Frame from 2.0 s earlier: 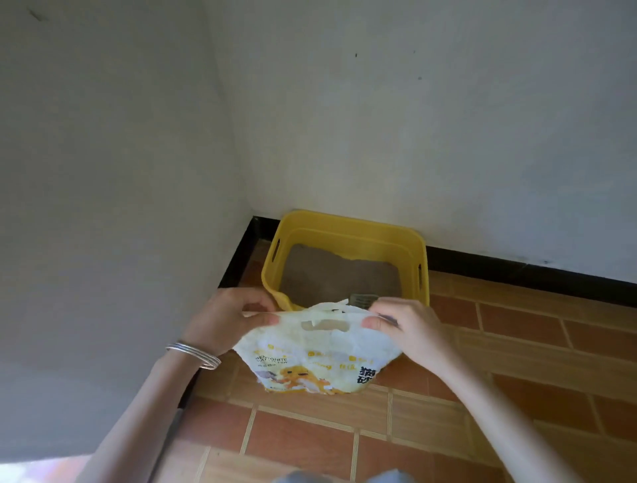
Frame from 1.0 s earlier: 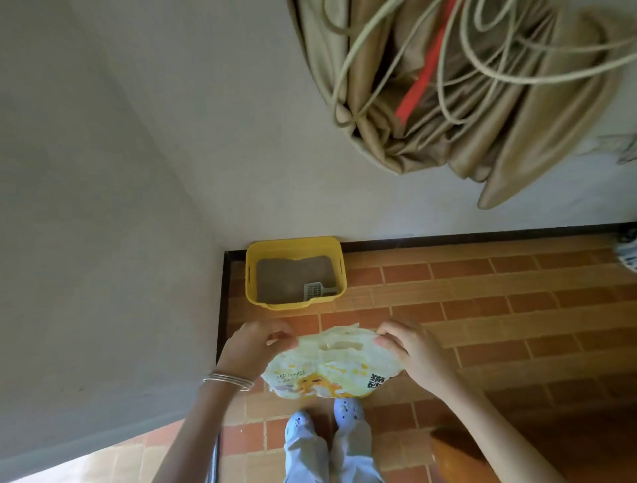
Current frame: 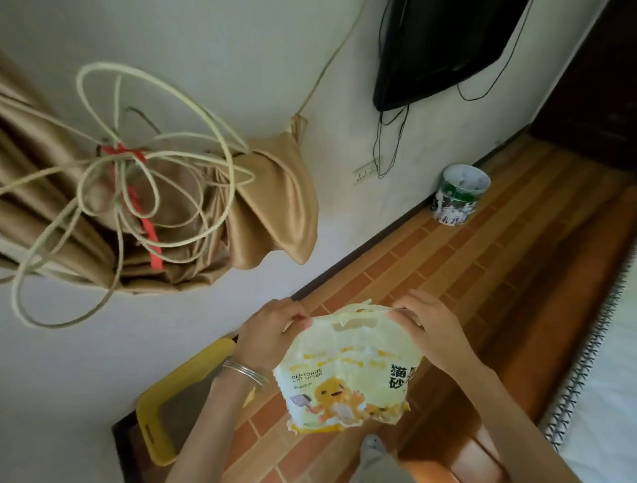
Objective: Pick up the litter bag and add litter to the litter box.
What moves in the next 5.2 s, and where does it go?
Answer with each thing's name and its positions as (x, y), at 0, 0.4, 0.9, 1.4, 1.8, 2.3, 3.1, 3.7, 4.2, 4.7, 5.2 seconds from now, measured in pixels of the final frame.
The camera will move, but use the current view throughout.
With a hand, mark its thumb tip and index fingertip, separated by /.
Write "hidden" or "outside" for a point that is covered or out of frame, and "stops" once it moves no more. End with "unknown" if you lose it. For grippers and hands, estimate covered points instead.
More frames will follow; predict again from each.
white and yellow cat litter bag: (346, 370) (425, 279) (461, 226) (475, 184) (493, 158) (532, 148) (582, 112) (597, 98) (616, 83) (632, 78) (626, 62)
left hand: (309, 319)/(307, 324) (397, 245)/(391, 253) (435, 195)/(435, 198) (461, 150)/(459, 152) (477, 138)/(477, 140) (522, 119)/(521, 119) (570, 95)/(570, 95) (588, 79)/(586, 81) (603, 71)/(604, 72) (617, 64)/(618, 64) (613, 51)/(614, 51)
right hand: (389, 309)/(393, 316) (464, 245)/(464, 252) (502, 199)/(505, 207) (518, 159)/(519, 163) (531, 149)/(532, 155) (571, 128)/(571, 134) (614, 103)/(614, 108) (628, 86)/(628, 90) outside outside outside

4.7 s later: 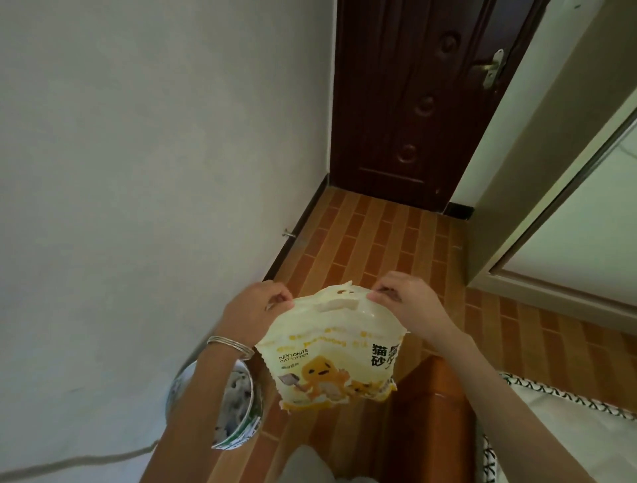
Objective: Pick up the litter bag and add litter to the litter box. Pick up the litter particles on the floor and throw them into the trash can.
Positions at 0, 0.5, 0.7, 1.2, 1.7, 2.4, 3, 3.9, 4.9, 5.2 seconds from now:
white and yellow cat litter bag: (332, 349) (331, 272) (328, 249) (339, 225) (357, 201) (335, 189) (321, 203) (307, 233) stops
left hand: (293, 300)/(294, 304) (304, 208)/(304, 210) (305, 181)/(305, 180) (323, 150)/(323, 152) (347, 137)/(347, 140) (324, 131)/(326, 132) (314, 158)/(316, 159) (297, 205)/(293, 205) (313, 104)/(299, 107) (333, 111)/(319, 117)
right hand: (368, 291)/(371, 296) (362, 206)/(364, 208) (358, 181)/(360, 181) (367, 151)/(368, 153) (383, 126)/(385, 126) (351, 115)/(350, 116) (330, 146)/(330, 147) (310, 187)/(303, 185) (318, 89)/(305, 88) (329, 102)/(316, 104)

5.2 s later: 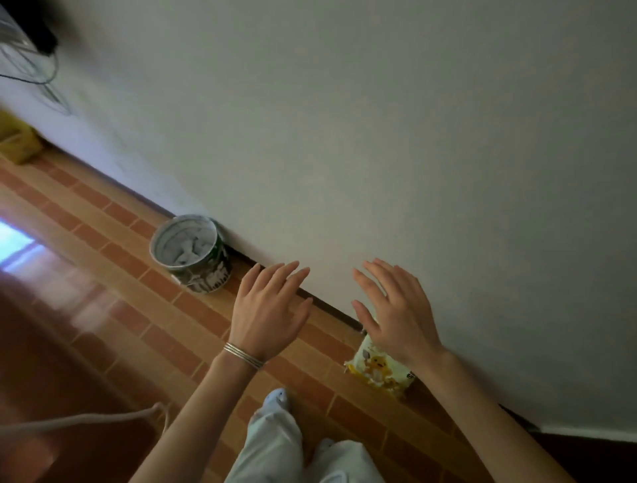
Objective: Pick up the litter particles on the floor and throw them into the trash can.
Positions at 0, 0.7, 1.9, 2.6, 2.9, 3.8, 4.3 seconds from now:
left hand: (310, 298)/(306, 272) (35, 301)/(41, 285) outside outside outside outside outside
right hand: (355, 297)/(356, 270) (105, 272)/(112, 256) outside outside outside outside outside

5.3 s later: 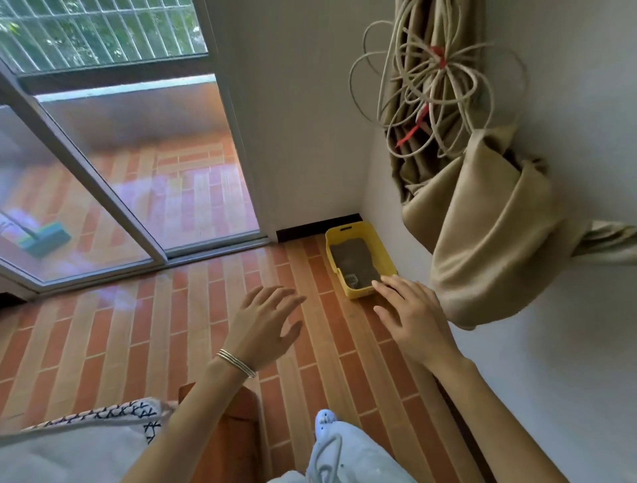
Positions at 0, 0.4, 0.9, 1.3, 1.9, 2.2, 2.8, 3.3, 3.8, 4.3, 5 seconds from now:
left hand: (301, 321)/(301, 302) (295, 253)/(295, 243) (287, 198)/(295, 189) (254, 156)/(267, 158) (286, 155)/(299, 157) (299, 157)/(313, 159) (313, 194)/(323, 198) (330, 257)/(337, 259) (328, 276)/(335, 278) (330, 294)/(338, 297) (341, 298)/(345, 304)
right hand: (378, 305)/(375, 285) (359, 241)/(357, 227) (330, 195)/(337, 188) (299, 175)/(312, 173) (317, 170)/(331, 172) (316, 169)/(331, 173) (326, 211)/(339, 208) (336, 279)/(346, 278) (337, 296)/(346, 295) (339, 314)/(348, 311) (346, 315)/(355, 315)

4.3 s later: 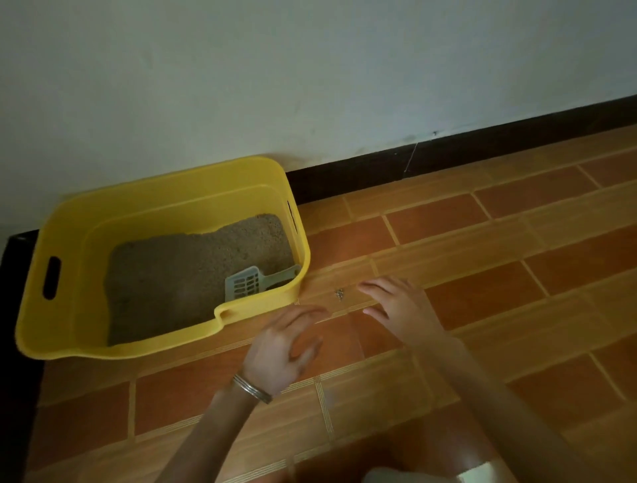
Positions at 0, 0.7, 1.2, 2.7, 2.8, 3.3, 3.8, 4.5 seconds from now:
left hand: (324, 339)/(331, 312) (301, 313)/(318, 305) (295, 314)/(315, 309) (307, 309)/(323, 301) (305, 311)/(322, 303) (302, 312)/(318, 304) (307, 311)/(323, 304) (303, 310)/(319, 302)
right hand: (365, 318)/(360, 291) (339, 305)/(339, 285) (337, 295)/(338, 293) (349, 304)/(344, 281) (348, 310)/(342, 281) (340, 298)/(341, 295) (342, 290)/(344, 293) (346, 299)/(347, 288)

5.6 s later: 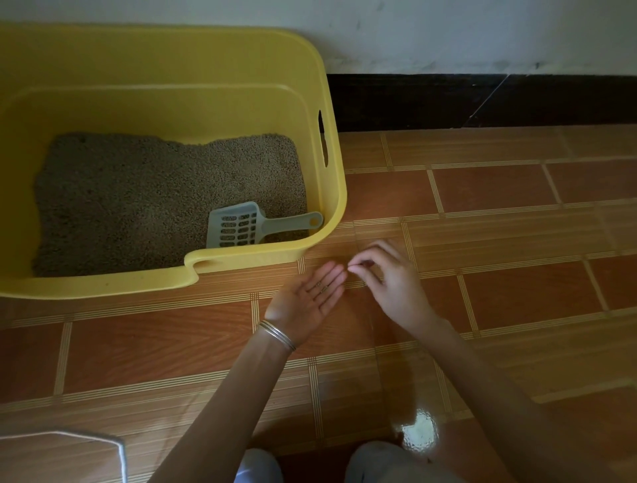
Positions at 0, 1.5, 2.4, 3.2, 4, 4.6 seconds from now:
small bunch of grey litter particles: (347, 267) (321, 285) (315, 284) (328, 282) (310, 283) (317, 283)
left hand: (318, 273)/(340, 268) (317, 272)/(339, 266) (308, 273)/(333, 267) (320, 268)/(341, 264) (303, 273)/(327, 265) (313, 272)/(335, 265)
right hand: (351, 264)/(353, 265) (362, 256)/(364, 259) (350, 264)/(352, 256) (335, 272)/(334, 271) (358, 266)/(361, 255) (362, 261)/(366, 260)

